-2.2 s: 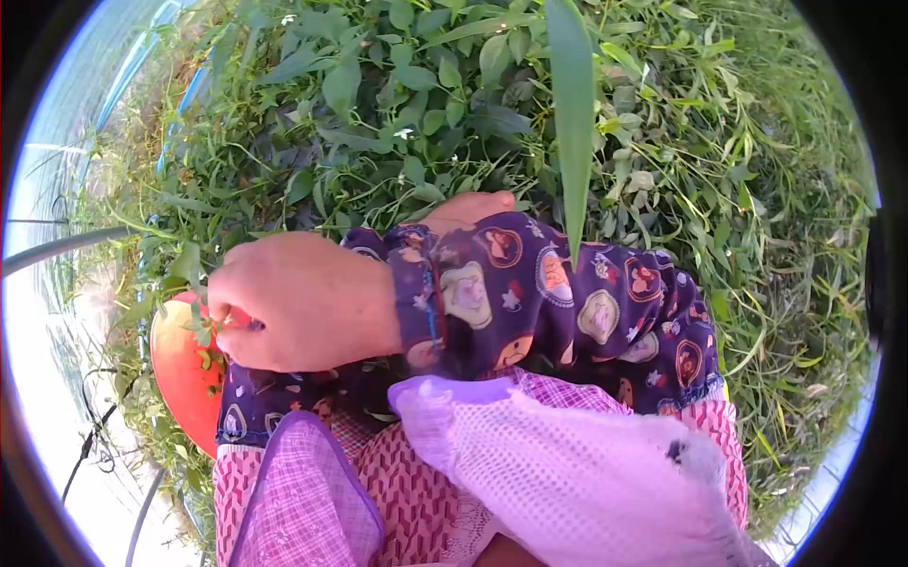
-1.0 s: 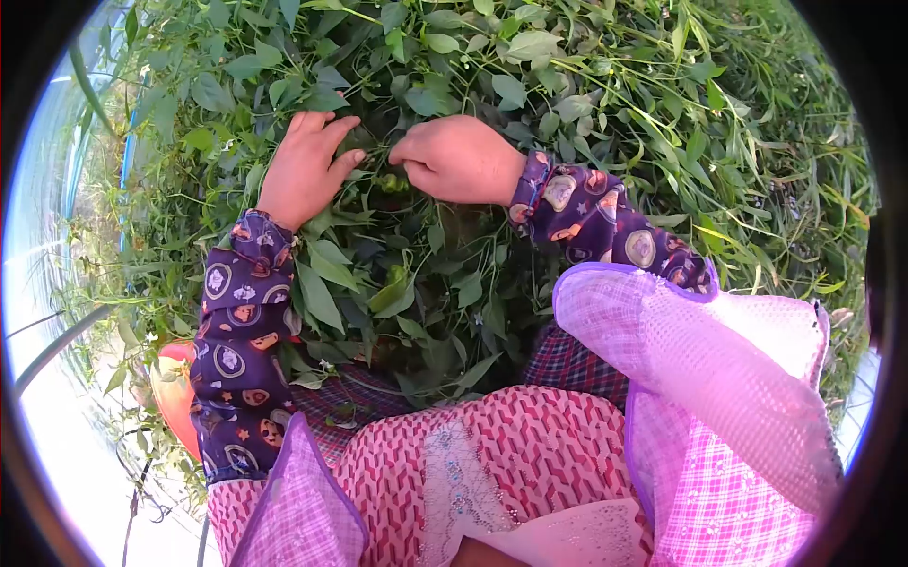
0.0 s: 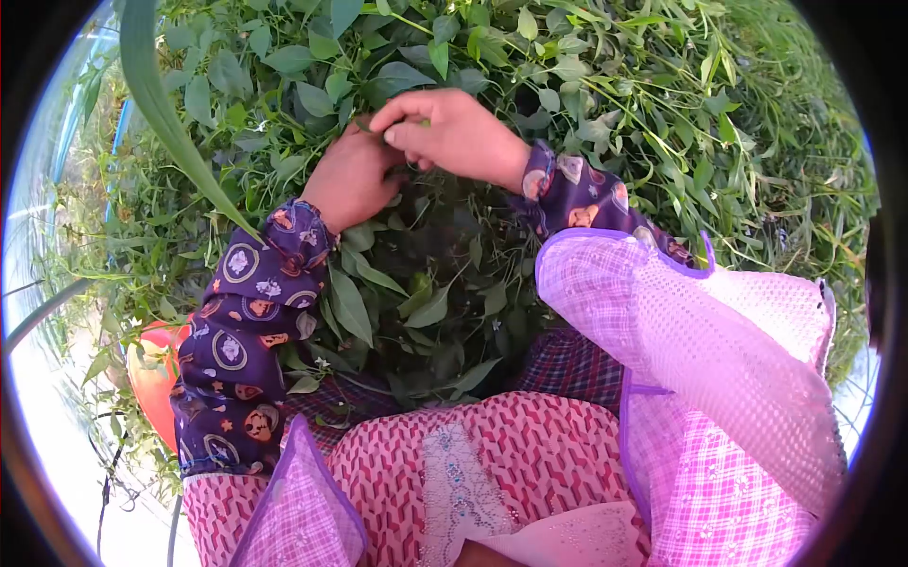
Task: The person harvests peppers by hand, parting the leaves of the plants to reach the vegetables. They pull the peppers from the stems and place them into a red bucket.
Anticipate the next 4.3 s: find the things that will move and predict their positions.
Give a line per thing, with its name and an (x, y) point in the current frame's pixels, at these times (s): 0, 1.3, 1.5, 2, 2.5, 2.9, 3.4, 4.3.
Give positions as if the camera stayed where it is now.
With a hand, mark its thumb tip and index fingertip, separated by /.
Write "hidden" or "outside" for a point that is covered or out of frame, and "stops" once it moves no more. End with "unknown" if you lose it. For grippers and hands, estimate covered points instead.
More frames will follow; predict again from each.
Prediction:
small green pepper: hidden hidden (452, 124) (219, 237) hidden hidden hidden hidden
glossy green pepper: hidden hidden hidden hidden hidden hidden (473, 85) (512, 101)
leafy pepper plant branch: hidden (382, 119) (385, 120) (394, 124) (363, 127) (373, 113) stops
left hand: (396, 181)/(399, 152) (342, 139)/(348, 135) (342, 141)/(349, 138) (364, 149)/(362, 141) (351, 140)/(347, 133) (340, 130)/(335, 120) (338, 125)/(336, 119) (326, 127)/(328, 121)
right hand: (408, 130)/(391, 131) (404, 85)/(413, 74) (450, 102)/(439, 106) (194, 248)/(215, 248) (348, 100)/(358, 120) (445, 99)/(458, 94) (484, 67)/(472, 68) (503, 78)/(469, 80)

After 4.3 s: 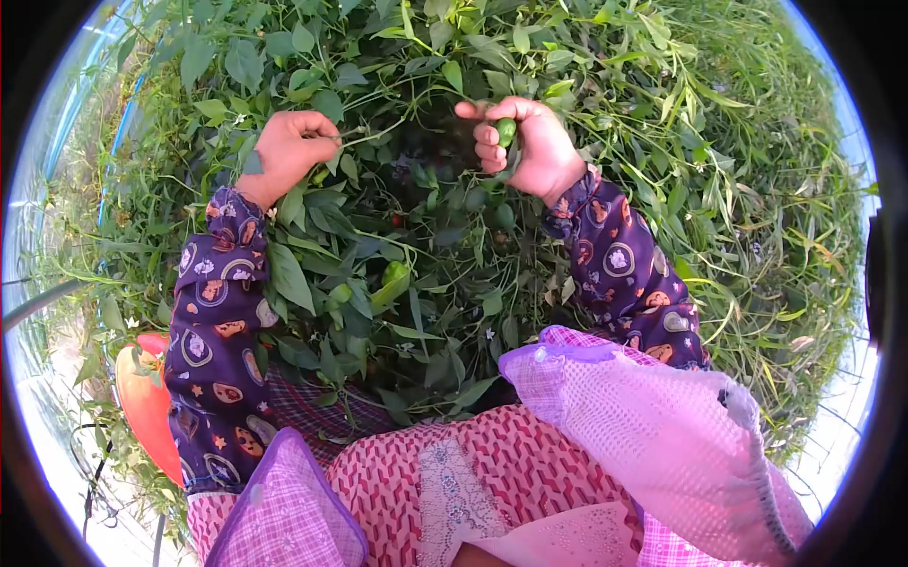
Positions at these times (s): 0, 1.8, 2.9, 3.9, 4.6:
leafy pepper plant branch: (372, 136) (381, 162) hidden hidden hidden
left hand: (330, 149)/(331, 144) (357, 177)/(347, 171) (276, 134)/(267, 99) (235, 181)/(227, 157) (243, 176)/(231, 151)
right hand: (497, 112)/(466, 113) (131, 482)/(135, 447) (539, 107)/(547, 91) (365, 89)/(371, 85) (319, 139)/(325, 133)

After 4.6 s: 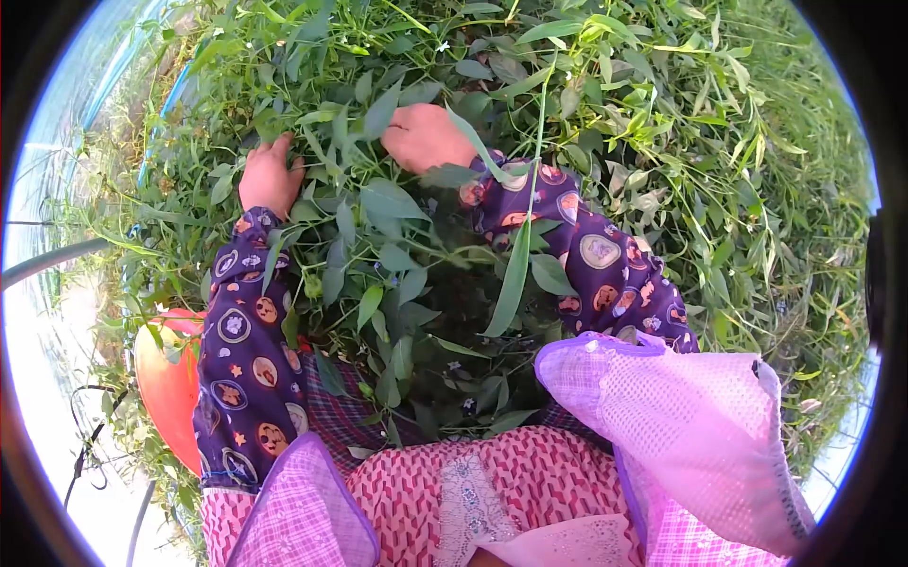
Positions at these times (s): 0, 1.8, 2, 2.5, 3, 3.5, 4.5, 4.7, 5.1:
handful of green peppers: hidden hidden hidden hidden hidden hidden hidden (555, 23) (577, 40)
left hand: (297, 162)/(288, 134) (303, 160)/(295, 134) (299, 164)/(291, 137) (295, 171)/(292, 133) (375, 160)/(333, 80) (333, 203)/(335, 125) (341, 205)/(340, 128) stops
right hand: (390, 140)/(397, 135) (133, 405)/(143, 395) (206, 202)/(224, 192) (384, 21)/(398, 4) (337, 141)/(332, 107) (397, 61)/(393, 68) outside outside (574, 12)/(509, 2)

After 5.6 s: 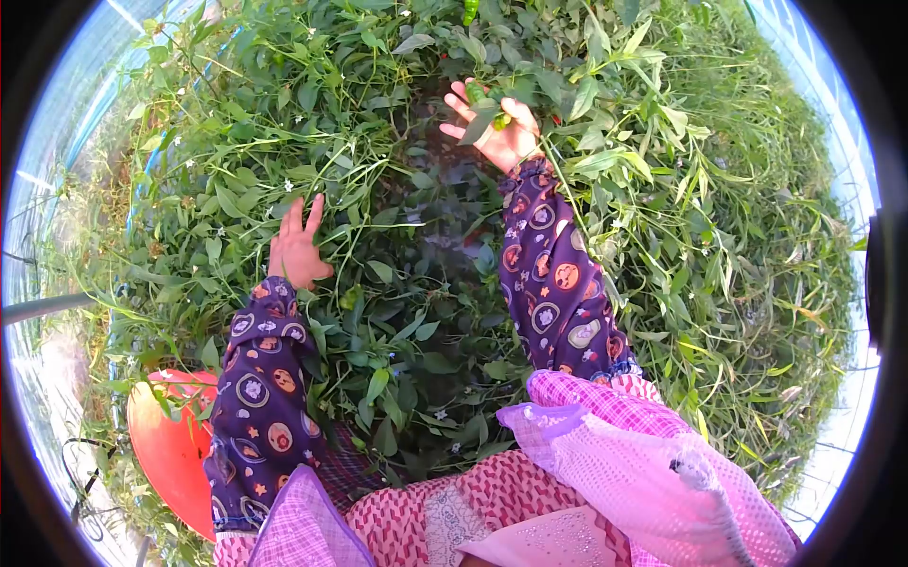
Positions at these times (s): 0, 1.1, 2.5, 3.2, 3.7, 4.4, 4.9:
handful of green peppers: (501, 120) hidden hidden (588, 220) (598, 191) (608, 154) (605, 164)
right hand: (513, 95)/(472, 81) (515, 107)/(499, 109) (490, 187)/(492, 179) (605, 226)/(602, 205) (531, 164)/(534, 158) (595, 158)/(588, 156) (589, 177)/(589, 173)

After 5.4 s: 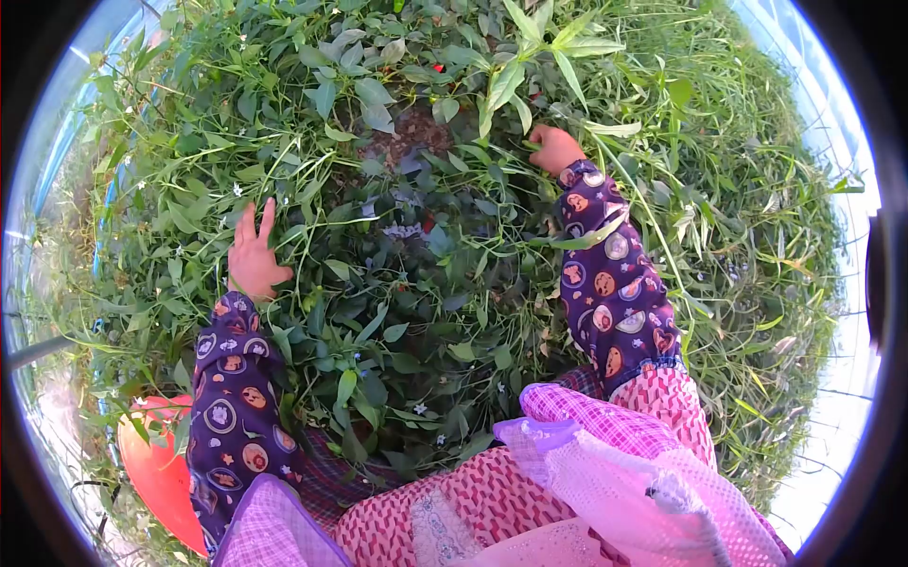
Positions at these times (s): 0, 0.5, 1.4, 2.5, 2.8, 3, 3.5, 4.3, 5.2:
handful of green peppers: (555, 141) (552, 153) hidden (176, 516) hidden hidden hidden hidden hidden
left hand: (280, 270)/(270, 198) (279, 270)/(268, 198) (280, 271)/(267, 200) (283, 272)/(271, 200) (283, 270)/(271, 196) (283, 264)/(273, 193) (530, 266)/(534, 238) (441, 327)/(421, 329) (427, 349)/(445, 340)
right hand: (528, 152)/(533, 132) (548, 141)/(544, 139) (440, 108)/(446, 108) (142, 474)/(126, 423) (460, 218)/(453, 181) (516, 269)/(506, 240) (476, 354)/(473, 347) (491, 263)/(503, 252) (504, 349)/(489, 331)

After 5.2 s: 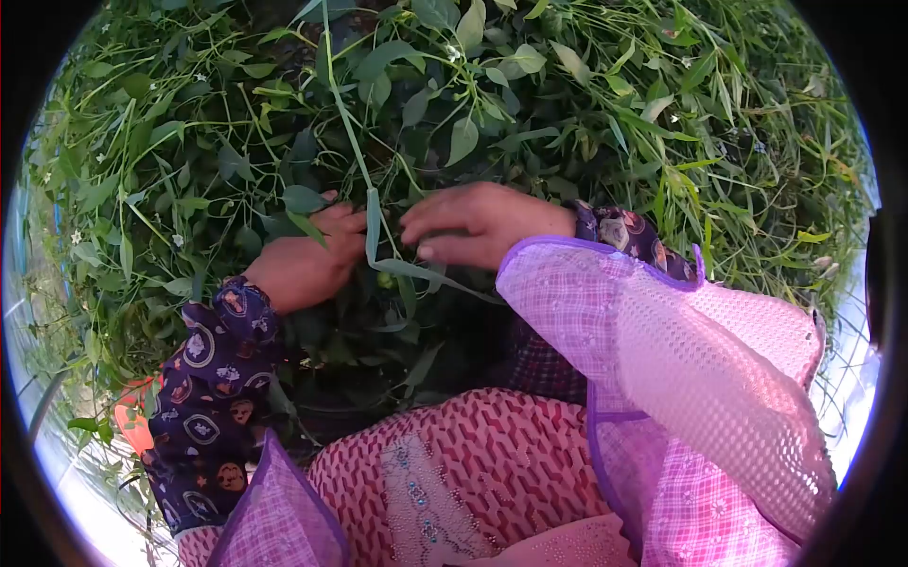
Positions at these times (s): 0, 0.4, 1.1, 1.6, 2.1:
left hand: (352, 259)/(373, 242) (349, 254)/(368, 240) (348, 280)/(359, 267) (351, 262)/(370, 243) (360, 264)/(378, 243)
right hand: (441, 250)/(418, 226) (499, 168)/(495, 157) (595, 110)/(590, 92) (719, 17)/(708, 9) (682, 56)/(680, 61)

